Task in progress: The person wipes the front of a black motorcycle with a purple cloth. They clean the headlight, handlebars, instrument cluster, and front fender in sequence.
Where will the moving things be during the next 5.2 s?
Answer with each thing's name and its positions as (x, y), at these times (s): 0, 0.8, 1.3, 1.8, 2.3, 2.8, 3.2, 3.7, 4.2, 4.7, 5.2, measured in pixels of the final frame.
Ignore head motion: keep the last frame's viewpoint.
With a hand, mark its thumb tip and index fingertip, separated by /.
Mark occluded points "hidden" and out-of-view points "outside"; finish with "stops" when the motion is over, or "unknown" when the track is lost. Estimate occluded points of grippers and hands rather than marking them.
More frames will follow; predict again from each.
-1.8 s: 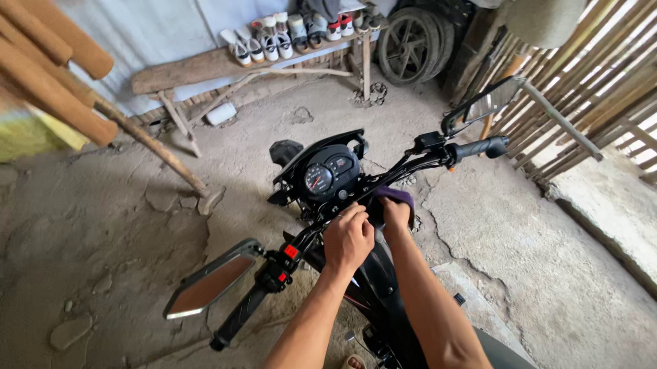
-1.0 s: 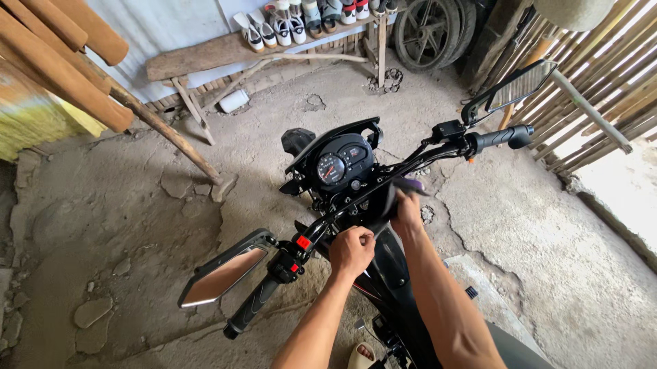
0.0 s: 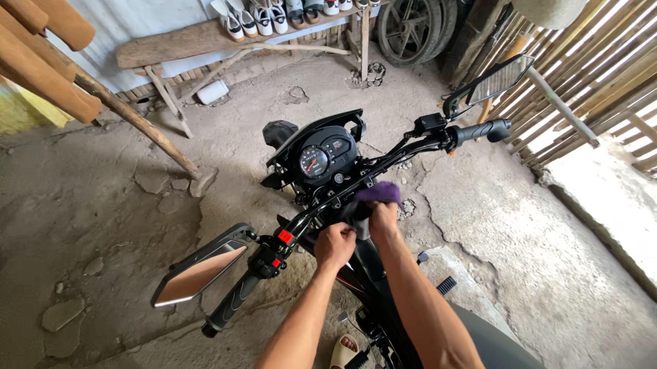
purple and grey cloth: (374, 198) (372, 193) (367, 190) (362, 190) (333, 223) (321, 228) (334, 213) (322, 218) (296, 220) (303, 262) (310, 260)
left hand: (354, 229)/(353, 229) (343, 233)/(340, 234) (340, 240)/(342, 241) (330, 244)/(332, 243) (322, 250)/(323, 248) (314, 270)/(315, 267) (322, 277)/(324, 275) (321, 271)/(324, 269) (331, 256)/(335, 257) (302, 247)/(306, 243) (305, 260)/(311, 261)
right hand: (370, 199)/(374, 187) (348, 201)/(358, 198) (342, 182)/(354, 186) (335, 197)/(347, 198) (334, 219)/(328, 214) (318, 214)/(314, 212) (313, 222)/(319, 212) (304, 222)/(304, 216) (309, 228)/(309, 217) (297, 277)/(292, 252) (297, 277)/(295, 246)

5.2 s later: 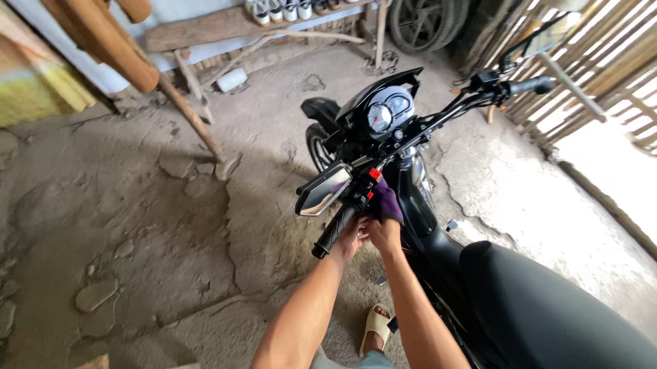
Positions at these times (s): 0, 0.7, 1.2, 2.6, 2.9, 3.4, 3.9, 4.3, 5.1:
purple and grey cloth: (387, 203) (422, 130) (392, 154) (509, 148) (507, 94) (517, 77) (502, 105) (496, 92) (475, 93)
left hand: (369, 212)/(373, 214) (365, 211)/(368, 213) (377, 202)/(377, 200) (433, 149)/(444, 145) (462, 128)/(469, 129) (462, 114)/(469, 116) (461, 115)/(469, 117) (455, 111)/(464, 112) (445, 119)/(451, 120)
right hand: (375, 220)/(371, 191) (421, 142)/(422, 142) (392, 179)/(390, 167) (511, 143)/(513, 136) (483, 85)/(485, 80) (490, 80)/(493, 71) (480, 103)/(483, 95) (478, 93)/(482, 85) (457, 103)/(462, 93)

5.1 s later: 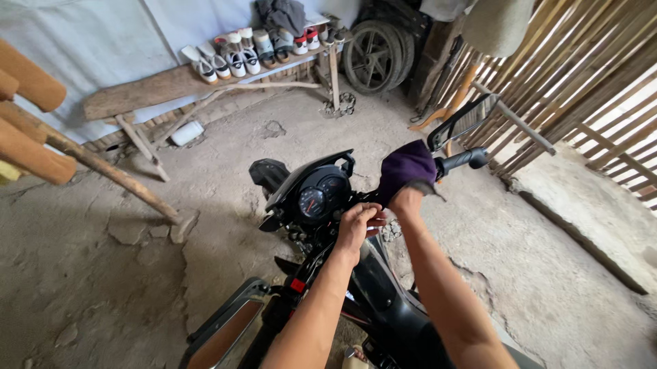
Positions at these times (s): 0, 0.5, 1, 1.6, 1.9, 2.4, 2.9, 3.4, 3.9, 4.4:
purple and grey cloth: (408, 169) (412, 186) (330, 198) (342, 191) (351, 183) (335, 190) (338, 189) (315, 194) (319, 188) (323, 203)
left hand: (372, 208)/(379, 207) (376, 208)/(381, 205) (329, 151)/(328, 153) (278, 191)/(283, 187) (290, 194)/(298, 194) (285, 185)/(290, 183) (286, 182)/(292, 181) (285, 183)/(291, 182) (285, 181)/(291, 179) (284, 185)/(290, 185)
right hand: (390, 179)/(394, 168) (406, 186)/(407, 179) (322, 224)/(323, 223) (327, 214)/(328, 216) (328, 208)/(333, 207) (313, 209)/(319, 209) (339, 186)/(345, 178) (296, 220)/(294, 200) (289, 218)/(304, 213) (308, 237)/(313, 222)

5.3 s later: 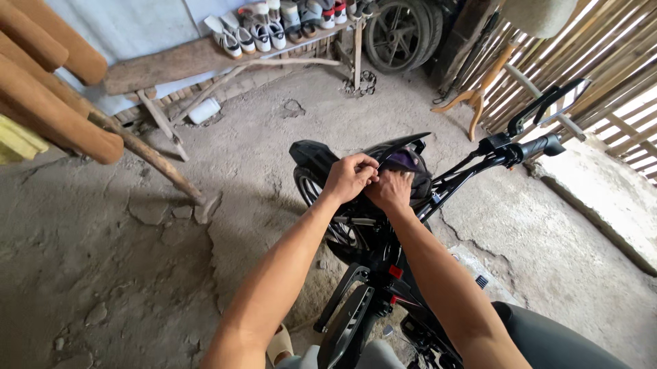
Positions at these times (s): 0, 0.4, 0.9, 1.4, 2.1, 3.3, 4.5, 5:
purple and grey cloth: (402, 169) (400, 174) (396, 176) (409, 157) (401, 186) (402, 186) (371, 175) (328, 178)
left hand: (371, 169)/(375, 167) (373, 168)/(378, 167) (372, 170)/(375, 167) (367, 167)/(371, 164) (375, 172)/(380, 172) (374, 167)/(378, 165) (383, 127)/(402, 131) (309, 125)/(315, 113)
right hand: (364, 185)/(380, 165) (373, 218)/(379, 166) (371, 177)/(385, 157) (395, 176)/(397, 181) (380, 193)/(387, 199) (385, 222)/(391, 217) (387, 160)/(393, 110) (338, 191)/(350, 168)

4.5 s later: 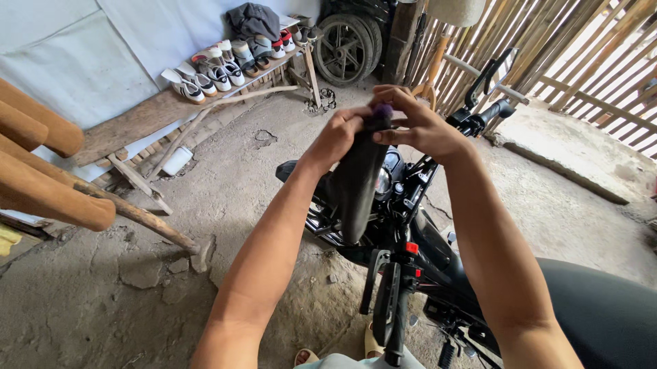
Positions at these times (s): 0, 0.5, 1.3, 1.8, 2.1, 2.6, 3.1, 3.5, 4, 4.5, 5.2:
purple and grey cloth: (363, 164) (325, 178) (371, 164) (375, 166) (363, 186) (389, 146) (418, 147) (344, 183) (346, 162) (385, 153) (386, 151)
left hand: (362, 120)/(379, 120) (297, 135)/(300, 123) (380, 155)/(370, 144) (385, 153)/(386, 133) (379, 177)/(379, 150) (398, 130)/(395, 138) (416, 143)/(416, 144) (368, 185)/(373, 175) (360, 163)/(367, 144) (403, 147)/(407, 132) (400, 146)/(403, 133)
right hand: (374, 145)/(367, 103) (338, 187)/(342, 165) (419, 164)/(420, 162) (440, 147)/(436, 145) (440, 145)/(437, 147) (405, 133)/(408, 139) (421, 132)/(424, 137) (425, 124)/(426, 129) (406, 111)/(406, 114) (400, 116)/(400, 115) (393, 105)/(395, 105)

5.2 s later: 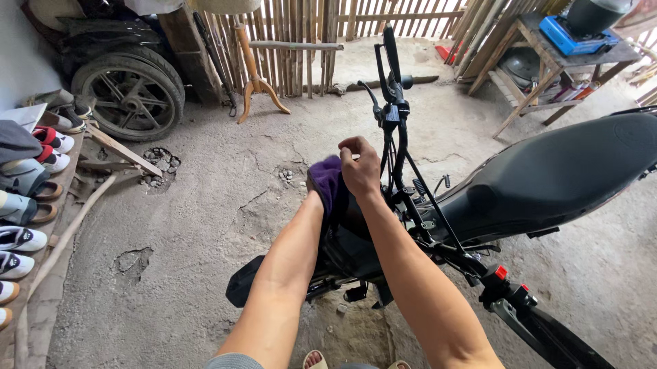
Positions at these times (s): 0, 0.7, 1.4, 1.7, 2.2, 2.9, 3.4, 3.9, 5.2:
purple and grey cloth: (327, 181) (328, 183) (330, 190) (325, 191) (329, 211) (360, 220) (351, 185) (388, 245) (363, 258)
left hand: (337, 168)/(326, 154) (340, 166)/(330, 153) (341, 167)/(333, 154) (338, 163)/(330, 151) (341, 196)/(336, 181) (364, 206)/(349, 183) (355, 165)/(337, 147) (383, 222)/(359, 205) (344, 256)/(329, 256)
right hand: (345, 149)/(341, 147) (370, 158)/(367, 155) (354, 163)/(352, 161) (359, 169)/(358, 166) (349, 165)/(350, 158) (368, 154)/(366, 154) (386, 184)/(378, 182) (401, 205)/(391, 200) (421, 262)/(415, 261)

